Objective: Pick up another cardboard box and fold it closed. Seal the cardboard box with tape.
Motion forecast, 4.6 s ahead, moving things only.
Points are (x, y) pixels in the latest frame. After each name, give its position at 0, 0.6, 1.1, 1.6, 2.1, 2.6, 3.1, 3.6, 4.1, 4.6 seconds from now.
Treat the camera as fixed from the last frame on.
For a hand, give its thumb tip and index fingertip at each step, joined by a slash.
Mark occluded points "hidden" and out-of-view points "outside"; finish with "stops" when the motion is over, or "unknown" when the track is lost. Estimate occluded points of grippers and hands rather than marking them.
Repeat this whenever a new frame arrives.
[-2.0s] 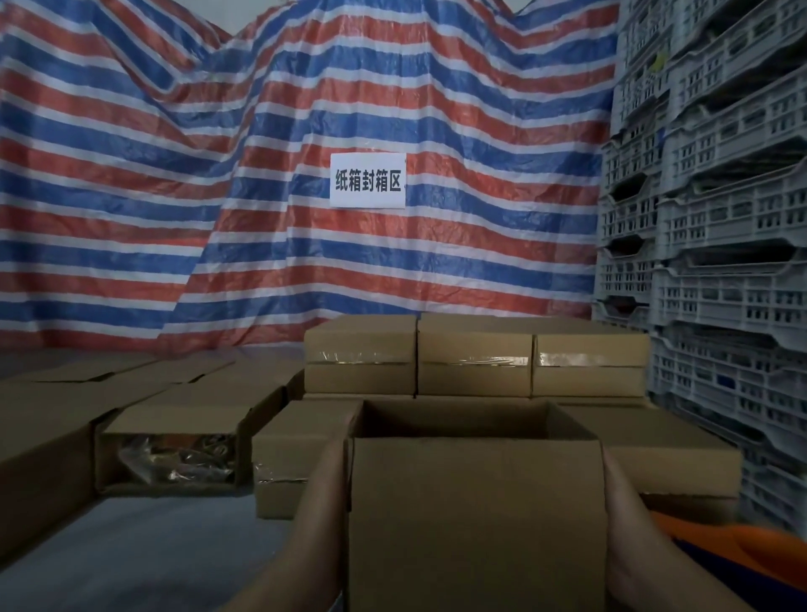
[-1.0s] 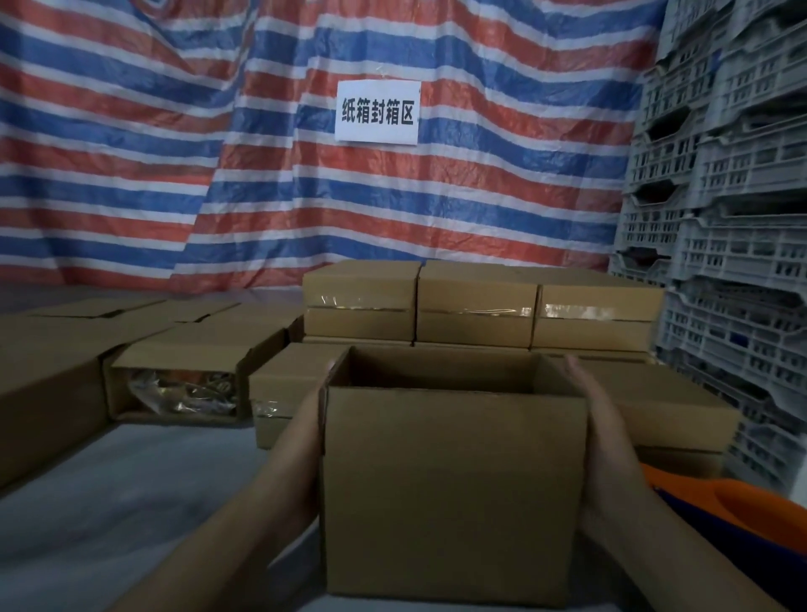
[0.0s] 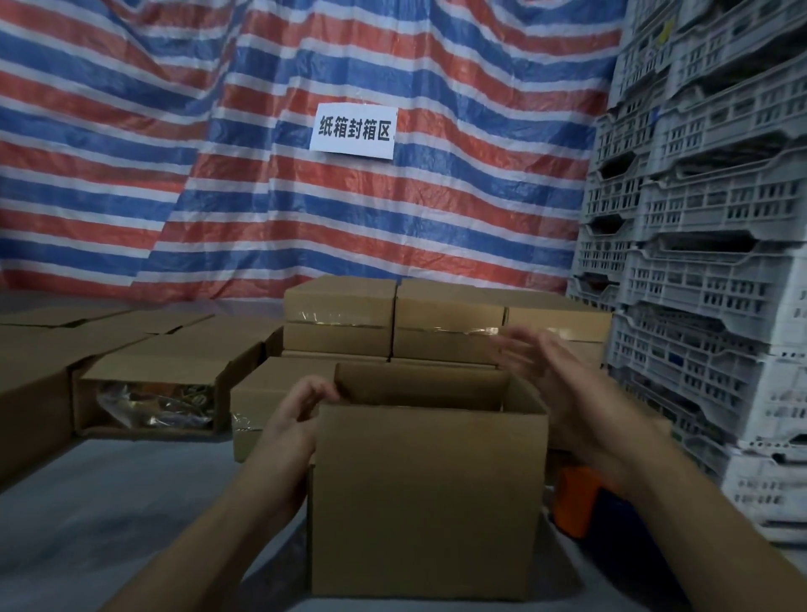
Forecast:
brown cardboard box: (430, 482) (427, 484) (431, 483) (438, 486) (435, 490) (438, 502) (437, 500) (439, 502) (442, 507) (440, 514)
orange and blue tape dispenser: (608, 524) (608, 524) (608, 524) (608, 524) (608, 524) (608, 524) (608, 524) (608, 524) (608, 524) (683, 541)
left hand: (345, 417)/(346, 402) (350, 410)/(370, 388) (341, 386)/(371, 415) (353, 396)/(380, 404) (354, 416)/(370, 420) (352, 422)/(356, 413) (356, 417)/(357, 423) (431, 389)/(431, 388) (486, 474)/(477, 404) (487, 481)/(482, 407)
right hand: (533, 340)/(494, 333) (518, 394)/(481, 442) (493, 420)/(475, 421) (504, 411)/(484, 422) (500, 419)/(488, 401) (497, 431)/(481, 403) (499, 418)/(479, 402) (491, 421)/(477, 403) (530, 399)/(521, 402) (589, 501)/(655, 523)

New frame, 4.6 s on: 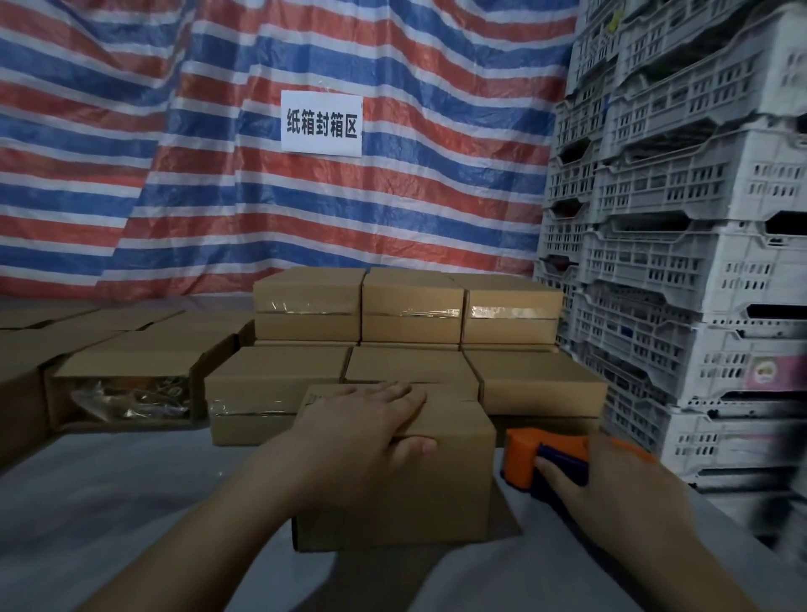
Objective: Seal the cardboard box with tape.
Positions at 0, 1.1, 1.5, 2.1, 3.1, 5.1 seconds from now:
orange and blue tape dispenser: (580, 467) (429, 346) (425, 344) (462, 353) (428, 366) (515, 369)
left hand: (435, 438)/(435, 378) (347, 311)/(382, 337) (351, 344)/(373, 345) (304, 339)/(316, 353) (282, 405)/(289, 420) unknown
right hand: (530, 453)/(585, 467) (392, 273)/(395, 307) (380, 279)/(391, 312) (398, 312)/(431, 328) (360, 323)/(403, 335) (438, 357)/(472, 359)

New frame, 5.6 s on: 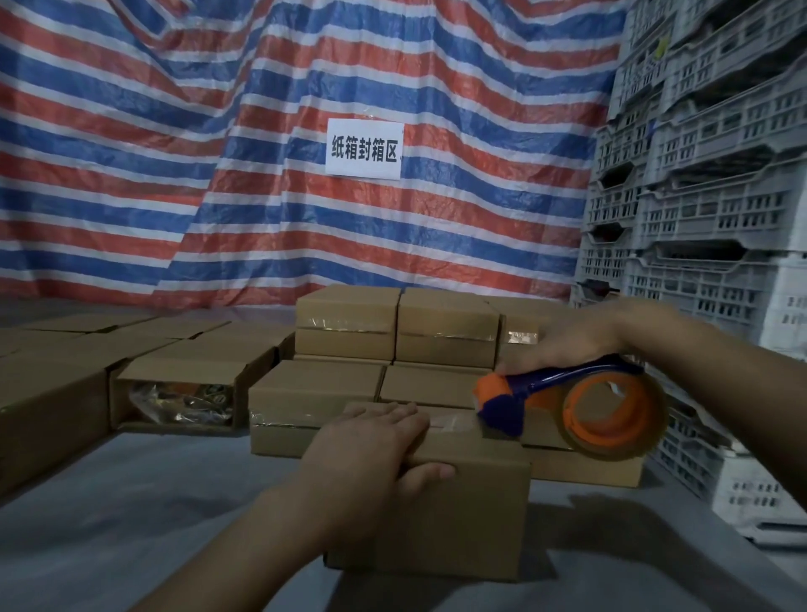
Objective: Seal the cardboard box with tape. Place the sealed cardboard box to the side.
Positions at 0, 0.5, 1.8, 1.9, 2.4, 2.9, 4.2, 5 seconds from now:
brown cardboard box: (431, 492) (434, 491) (423, 492) (422, 490) (422, 490) (422, 491) (388, 413) (328, 342)
orange and blue tape dispenser: (580, 406) (636, 460) (631, 498) (617, 489) (620, 498) (661, 489) stops
left hand: (453, 462)/(437, 405) (505, 463)/(458, 419) (546, 481)/(526, 419) (544, 482)/(525, 421) (544, 482)/(526, 424) (546, 490)/(523, 400) (310, 377)/(299, 349) (269, 286)/(271, 318)
right hand: (489, 381)/(509, 372) (537, 407)/(587, 442) (550, 462)/(599, 455) (549, 455)/(613, 461) (573, 471)/(637, 502) (518, 356)/(487, 349) (460, 432)/(488, 366) (383, 301)/(382, 338)

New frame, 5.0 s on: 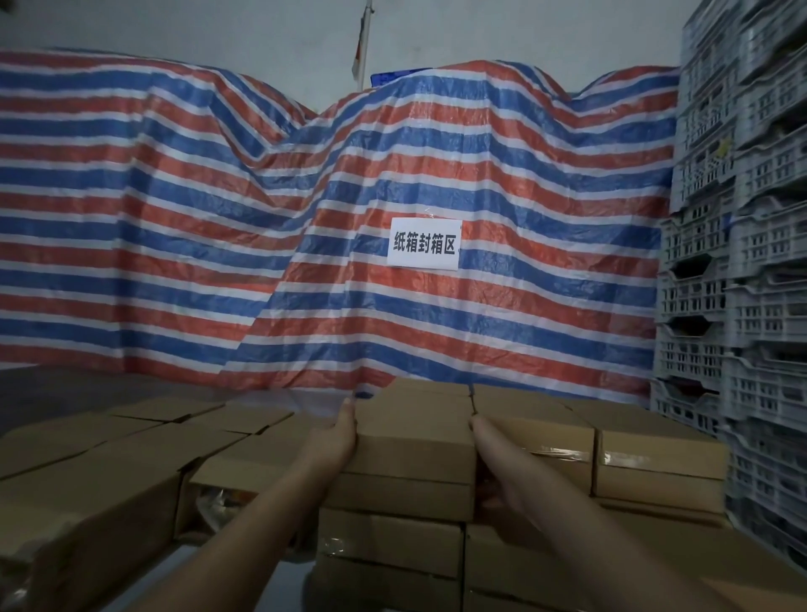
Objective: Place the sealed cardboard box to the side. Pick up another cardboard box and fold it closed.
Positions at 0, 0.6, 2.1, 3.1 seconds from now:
brown cardboard box: (95, 505) (95, 505) (94, 510) (267, 579)
left hand: (349, 392)/(344, 422) (321, 397)/(323, 431) outside/(3, 502) outside/(203, 470)
right hand: (466, 412)/(461, 452) (449, 414)/(456, 399) (32, 551)/(62, 527) (339, 499)/(331, 527)

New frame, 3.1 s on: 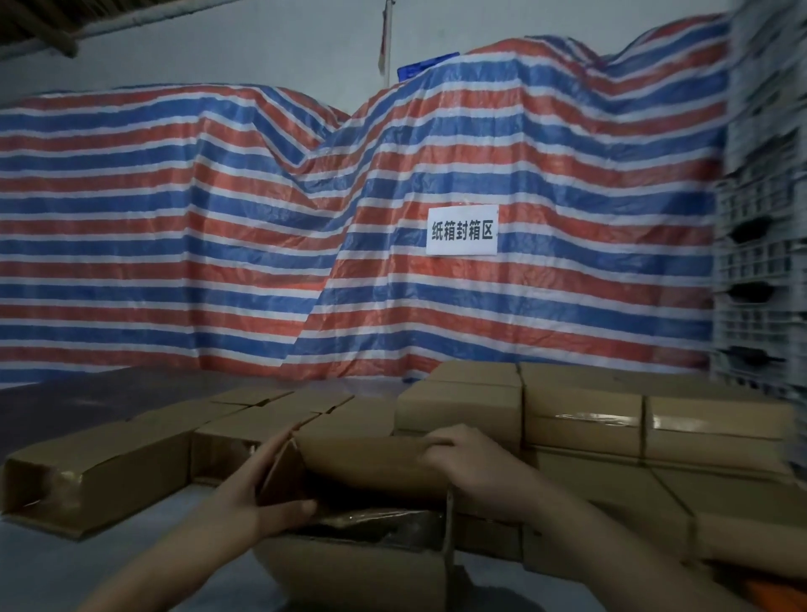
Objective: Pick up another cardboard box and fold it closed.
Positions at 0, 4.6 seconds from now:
brown cardboard box: (359, 517) (586, 570)
left hand: (319, 519)/(309, 427) (486, 457)/(541, 475)
right hand: (414, 451)/(409, 473) (646, 506)/(637, 479)

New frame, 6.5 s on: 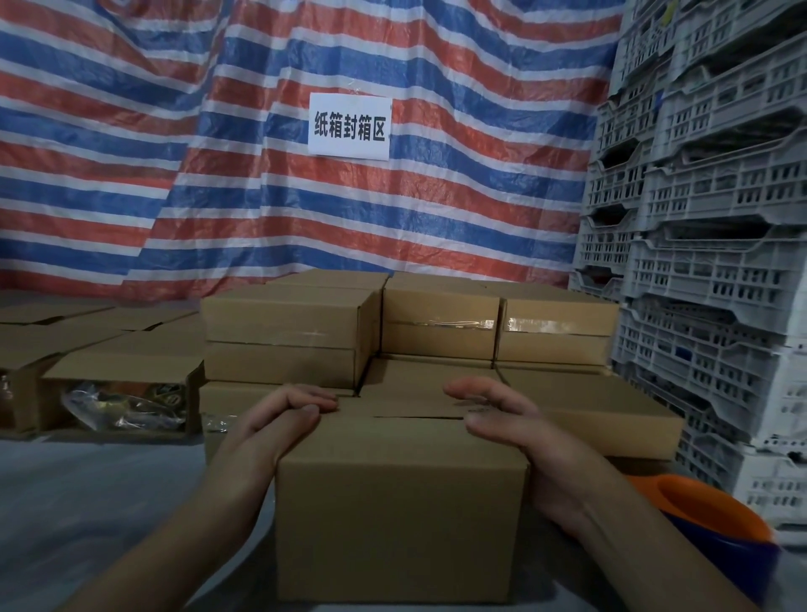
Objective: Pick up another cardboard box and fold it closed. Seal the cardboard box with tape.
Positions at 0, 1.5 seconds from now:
orange and blue tape dispenser: (706, 530) (689, 556)
brown cardboard box: (398, 498) (395, 546)
left hand: (315, 411)/(338, 411) (470, 529)/(469, 416)
right hand: (458, 416)/(443, 385) (606, 516)/(678, 545)

